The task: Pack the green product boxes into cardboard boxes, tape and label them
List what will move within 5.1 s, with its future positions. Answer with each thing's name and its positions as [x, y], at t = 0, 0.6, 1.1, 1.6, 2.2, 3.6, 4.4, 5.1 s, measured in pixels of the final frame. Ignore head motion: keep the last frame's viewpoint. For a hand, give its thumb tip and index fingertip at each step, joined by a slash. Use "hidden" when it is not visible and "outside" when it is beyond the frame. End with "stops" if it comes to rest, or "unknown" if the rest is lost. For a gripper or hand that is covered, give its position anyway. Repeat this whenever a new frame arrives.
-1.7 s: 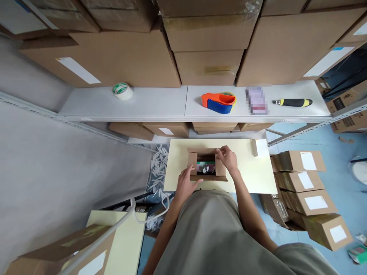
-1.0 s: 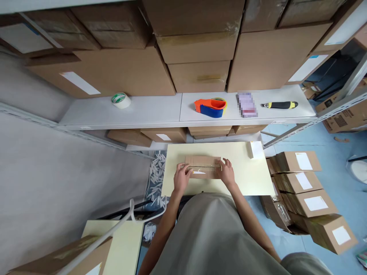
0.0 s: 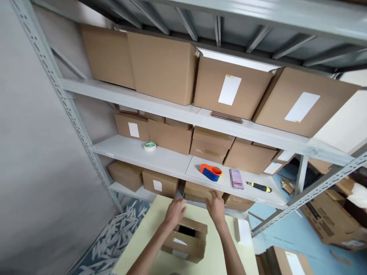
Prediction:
small cardboard box: [186, 239] [186, 239] [186, 239] [186, 239] [186, 239] [186, 239] [186, 223] [196, 224]
orange and blue tape dispenser: [210, 173] [209, 172] [193, 221] [191, 237] [193, 250] [196, 231] [194, 231] [227, 237]
left hand: [184, 206]/[188, 203] [197, 196]/[199, 195] [186, 237]/[185, 235] [182, 223]/[183, 224] [186, 231]/[185, 235] unknown
right hand: [209, 197]/[208, 191] [209, 178]/[210, 174] [188, 228]/[187, 229] [187, 244]/[189, 242] [192, 255]/[196, 257] [190, 232]/[200, 236] [189, 233]/[192, 234] [223, 240]/[231, 247]

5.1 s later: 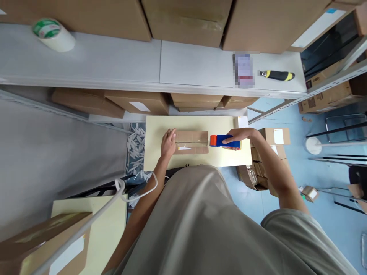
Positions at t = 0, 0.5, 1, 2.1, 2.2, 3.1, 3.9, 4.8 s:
orange and blue tape dispenser: [225, 141] [227, 143] [219, 144] [217, 145] [218, 144] [225, 142] [227, 143] [223, 146]
left hand: [175, 134]/[177, 129] [175, 134]/[176, 129] [175, 134]/[176, 129] [176, 137]/[175, 131] [176, 137]/[175, 131] [174, 146]/[164, 141] [175, 149]/[173, 148] [205, 172]/[202, 168]
right hand: [222, 146]/[228, 147] [218, 149]/[227, 148] [216, 146]/[220, 143] [214, 147]/[218, 146] unknown

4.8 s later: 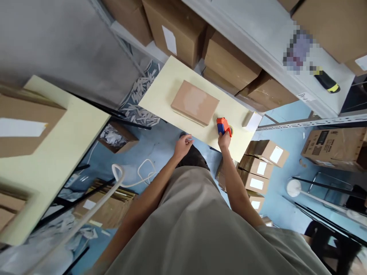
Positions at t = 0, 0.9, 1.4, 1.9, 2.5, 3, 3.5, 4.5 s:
orange and blue tape dispenser: [224, 127] [198, 155] [197, 167] [204, 164] [219, 137] [218, 133] [212, 136] [226, 122]
left hand: [192, 140]/[192, 136] [192, 154]/[193, 151] [191, 157]/[191, 156] [197, 153]/[195, 154] [189, 123]/[188, 123] [188, 117]/[189, 117] [199, 107]/[185, 99] [191, 106]/[178, 95]
right hand: [220, 133]/[223, 133] [196, 161]/[197, 157] [200, 173]/[202, 169] [206, 168]/[210, 167] [216, 142]/[222, 138] [214, 139]/[219, 137] [206, 140]/[210, 138] [220, 127]/[222, 125]

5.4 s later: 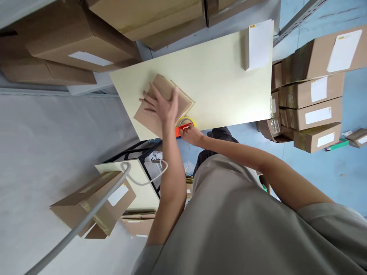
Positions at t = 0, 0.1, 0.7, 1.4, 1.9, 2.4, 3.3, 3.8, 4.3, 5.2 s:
small cardboard box: [164, 106] [165, 105] [165, 105] [162, 110] [168, 109] [167, 108] [165, 108] [164, 109] [160, 112] [149, 116]
orange and blue tape dispenser: [184, 128] [181, 129] [230, 112] [205, 108] [205, 114] [220, 91] [213, 82] [209, 83] [204, 68] hidden
left hand: [174, 92]/[149, 84] [184, 93]/[159, 81] [185, 95]/[162, 77] [187, 101]/[178, 90] [195, 114]/[190, 96] [197, 116]/[192, 96] [193, 113]/[190, 98] [192, 112]/[190, 97] [195, 112]/[187, 94] [182, 70]/[150, 26]
right hand: [185, 133]/[182, 132] [182, 136]/[179, 136] [226, 121]/[228, 114] [207, 115]/[207, 109] [211, 117]/[205, 114] [223, 91]/[229, 96] [212, 87]/[213, 81] [215, 92]/[212, 83] [204, 74]/[209, 67] unknown

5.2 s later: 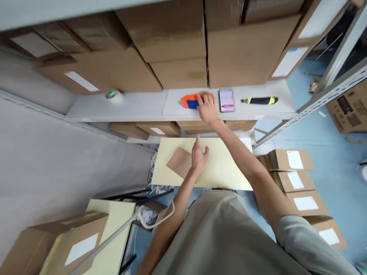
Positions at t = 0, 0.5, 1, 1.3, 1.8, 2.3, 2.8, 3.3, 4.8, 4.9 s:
small cardboard box: [182, 163] [187, 163] [188, 165] [190, 164] [210, 166] [210, 169] [210, 160] [210, 160] [208, 158] [208, 158]
left hand: [206, 147]/[199, 133] [202, 172]/[202, 162] [186, 150]/[179, 146] [179, 147]/[177, 150] [196, 166]/[194, 173] [204, 167]/[203, 166] [203, 173]/[198, 164] [204, 174]/[195, 158] [235, 167]/[231, 147] [235, 164]/[232, 146]
right hand: [196, 109]/[196, 95] [210, 168]/[207, 165] unknown

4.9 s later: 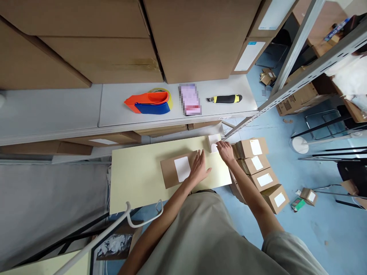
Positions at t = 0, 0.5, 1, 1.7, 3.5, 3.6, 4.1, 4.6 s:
white label sheet: [216, 142] [216, 142] [215, 143] [221, 158] [220, 165] [220, 170] [204, 189] [189, 208]
left hand: [210, 168]/[204, 150] [212, 169]/[208, 151] [212, 169]/[207, 152] [209, 162]/[212, 151] [218, 165]/[217, 152] [219, 164]/[217, 152] [192, 174]/[206, 181] [179, 225]/[188, 221]
right hand: [218, 146]/[215, 144] [213, 141]/[210, 133] [214, 141]/[211, 137] [223, 168]/[221, 168] [226, 179]/[225, 182] [228, 188]/[226, 188] [205, 182]/[208, 175] [187, 198]/[189, 187]

